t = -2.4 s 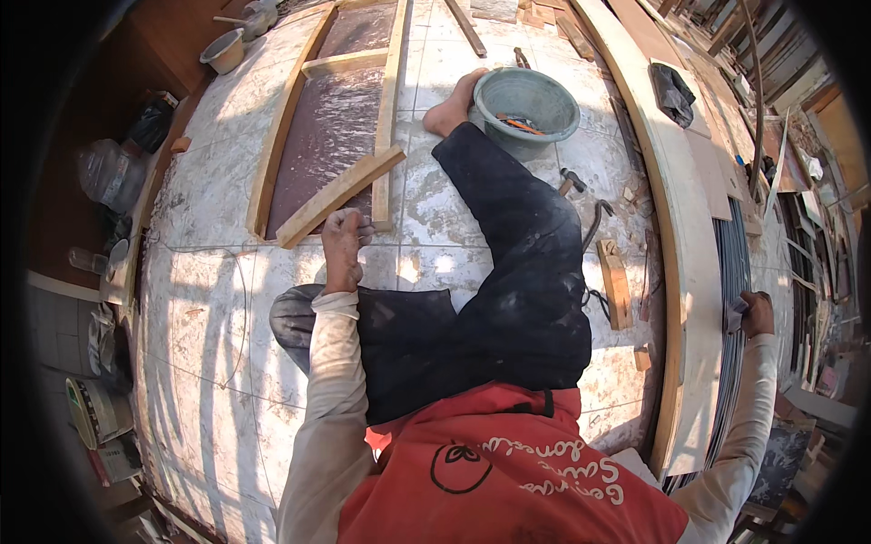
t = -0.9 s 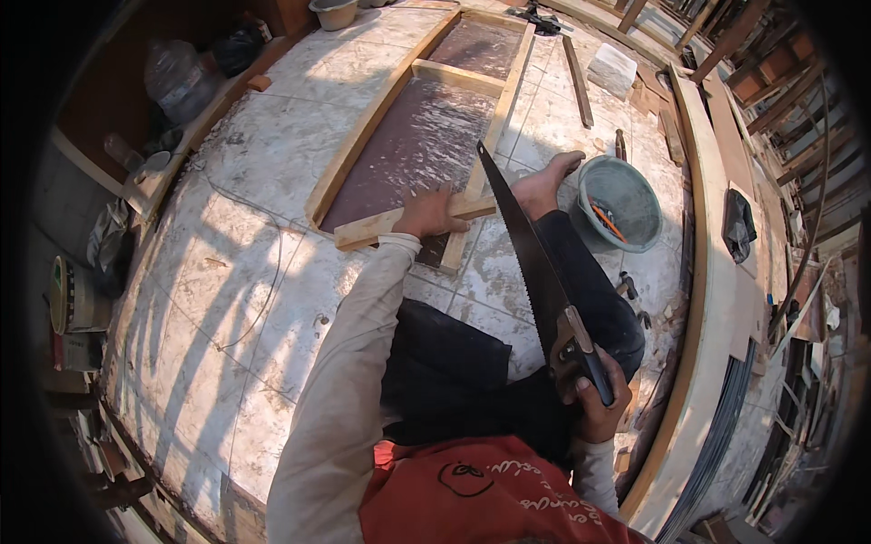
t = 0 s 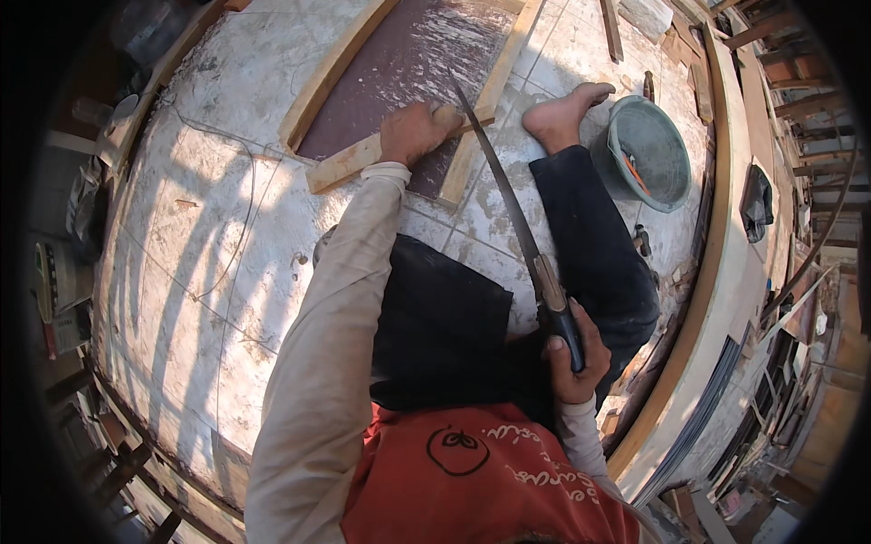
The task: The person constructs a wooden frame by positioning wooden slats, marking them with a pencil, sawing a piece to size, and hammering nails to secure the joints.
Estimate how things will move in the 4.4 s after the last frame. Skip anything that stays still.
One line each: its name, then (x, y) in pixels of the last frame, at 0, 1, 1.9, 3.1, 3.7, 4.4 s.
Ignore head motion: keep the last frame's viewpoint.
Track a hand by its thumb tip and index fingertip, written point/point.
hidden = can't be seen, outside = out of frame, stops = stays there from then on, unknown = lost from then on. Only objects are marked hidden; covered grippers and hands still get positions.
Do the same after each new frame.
hand saw: (524, 238) (517, 251) (508, 212) (503, 184) (486, 145) (529, 261)
right hand: (555, 337)/(573, 304) (553, 352)/(572, 315) (540, 302)/(555, 267) (530, 264)/(541, 231) (512, 223)/(525, 189) (554, 363)/(573, 323)

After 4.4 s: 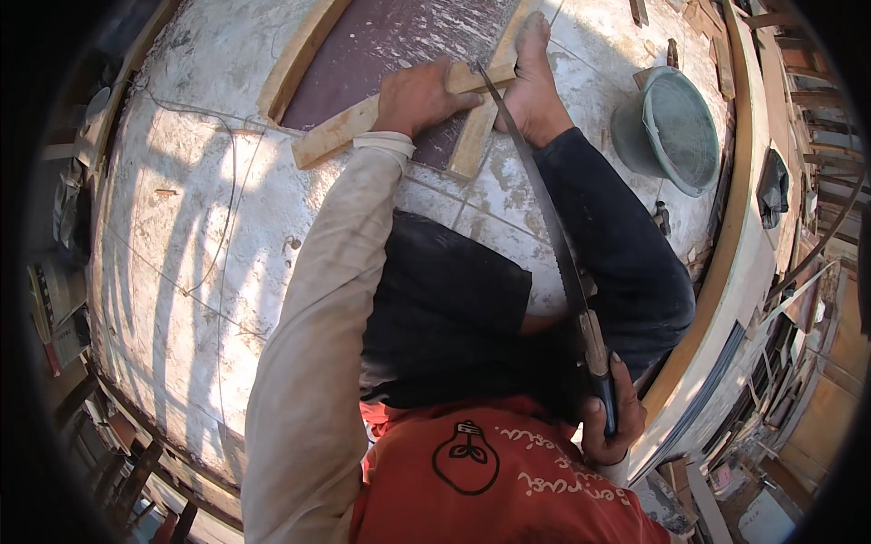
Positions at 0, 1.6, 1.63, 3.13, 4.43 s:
hand saw: (563, 258) (532, 172) (528, 146) (519, 139) (517, 178)
right hand: (591, 373)/(612, 330) (562, 257)/(575, 219) (548, 221)/(561, 187) (540, 220)/(558, 178) (538, 254)/(559, 209)

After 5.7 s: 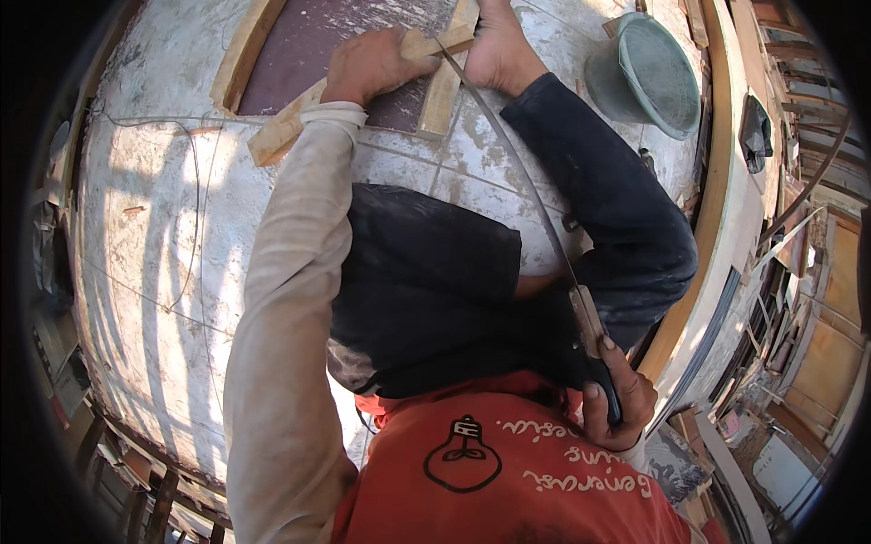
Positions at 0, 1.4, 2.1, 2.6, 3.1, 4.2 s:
short wooden slat: (354, 88) (365, 82) (363, 90) (428, 87) (670, 380) (506, 49)
hand saw: (553, 242) (549, 218) (504, 119) (749, 313) (751, 266) (704, 279)
left hand: (433, 63)/(396, 43) (441, 61)/(404, 44) (460, 68)/(417, 47) (503, 110)/(468, 52) (631, 388)/(745, 322) (519, 103)/(575, 43)
right hand: (592, 367)/(605, 321) (586, 322)/(597, 279) (542, 201)/(553, 150) (726, 389)/(740, 367) (665, 356)/(680, 340) (668, 273)/(674, 235)

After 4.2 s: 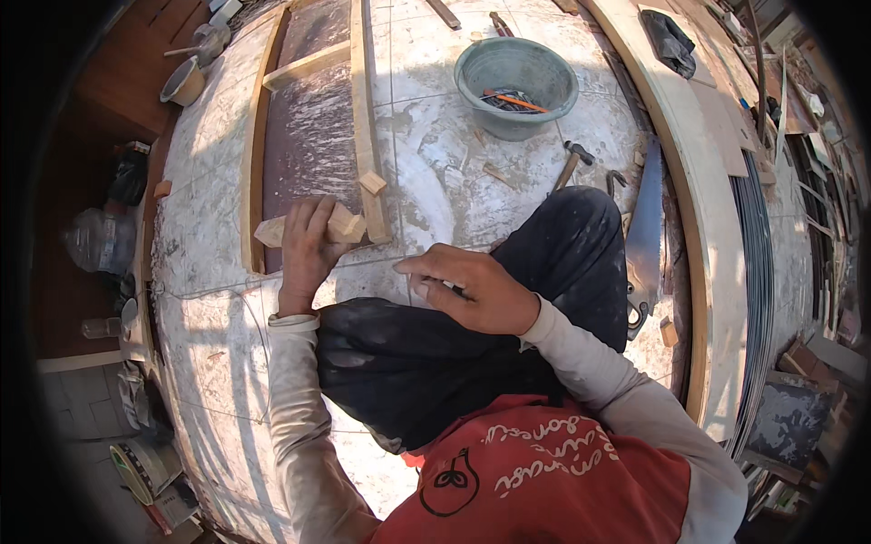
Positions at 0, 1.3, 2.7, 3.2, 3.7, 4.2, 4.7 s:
short wooden slat: (310, 228) (286, 281) (297, 248) (293, 261) (287, 275) (283, 288) (282, 285)
hammer with wooden handle: (569, 166) (569, 166) (569, 166) (594, 164) (498, 209) (435, 279) (429, 276)
small wooden offcut block: (373, 182) (374, 215) (414, 198) stops
left hand: (346, 240)/(334, 198) (314, 282)/(316, 256) (321, 246)/(320, 221) (321, 256)/(316, 233) (314, 270)/(309, 249) (316, 286)/(316, 265) (313, 280)/(313, 266)
right hand: (428, 288)/(403, 267) (351, 240)/(337, 219) (598, 149)/(591, 140) (583, 187)/(582, 176) (459, 214)/(455, 184) (402, 294)/(403, 278) (392, 292)/(394, 275)

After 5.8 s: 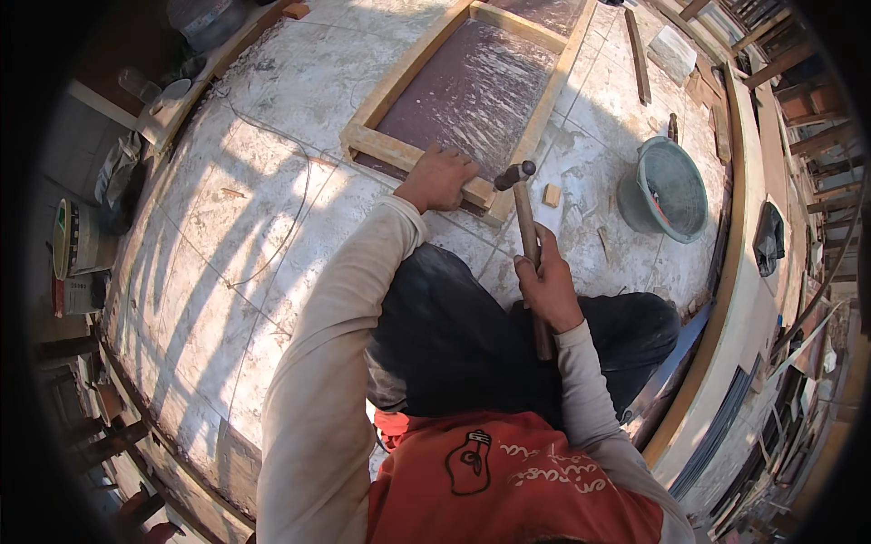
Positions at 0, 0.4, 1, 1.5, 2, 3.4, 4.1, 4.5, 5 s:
short wooden slat: (419, 163) (410, 173) (398, 178) (413, 172) (413, 177) (399, 179) stops
hammer with wooden handle: (529, 238) (470, 159) (394, 161) (499, 198) (483, 213) (379, 158) (447, 145) (415, 148) (409, 152)
left hand: (457, 190)/(469, 176) (456, 202)/(463, 186) (453, 204)/(456, 183) (418, 181)/(420, 160) (420, 195)/(425, 164) (416, 201)/(419, 173) (416, 201)/(421, 168) (422, 195)/(429, 175) (420, 194)/(426, 177)
right hand: (522, 256)/(532, 225) (461, 206)/(467, 178) (419, 187)/(429, 171) (499, 241)/(511, 234) (495, 247)/(509, 241) (400, 172)/(416, 162) (459, 148)/(459, 145) (437, 150)/(432, 142) (432, 155)/(428, 146)

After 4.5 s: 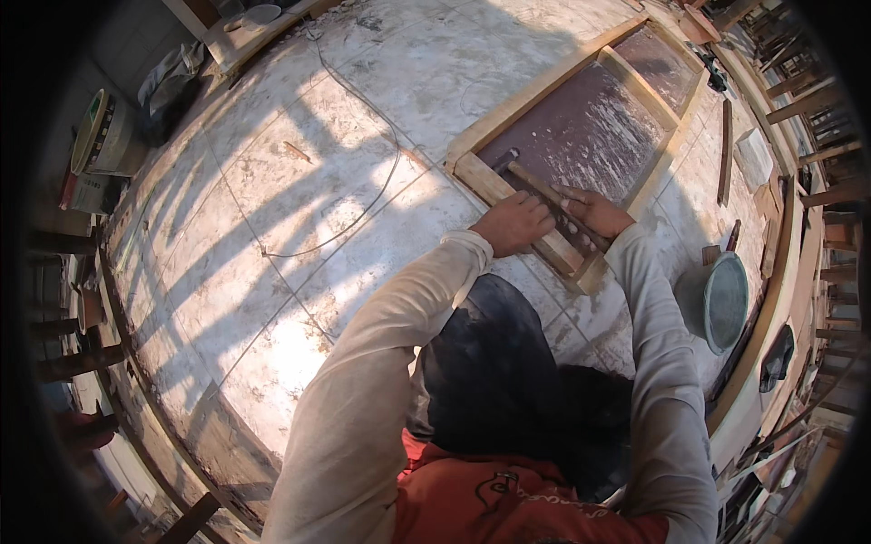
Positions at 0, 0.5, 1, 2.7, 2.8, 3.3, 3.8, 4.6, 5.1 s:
hammer with wooden handle: (542, 190) (536, 194) (615, 249) (590, 288) (585, 285) (467, 219) (555, 258) (692, 410) (600, 435)
left hand: (530, 242)/(546, 225) (531, 241)/(544, 227) (529, 233)/(545, 216) (526, 241)/(540, 225) (525, 244)/(539, 227) (528, 253)/(532, 233) (528, 256)/(537, 234) (400, 388)/(393, 362) (392, 393)/(381, 372)
right hand: (565, 203)/(556, 188) (561, 208)/(552, 192) (626, 265)/(619, 244) (591, 328)/(602, 300) (588, 327)/(599, 299) (495, 255)/(491, 227) (570, 315)/(574, 291) (697, 442)/(702, 431) (626, 378)/(632, 366)

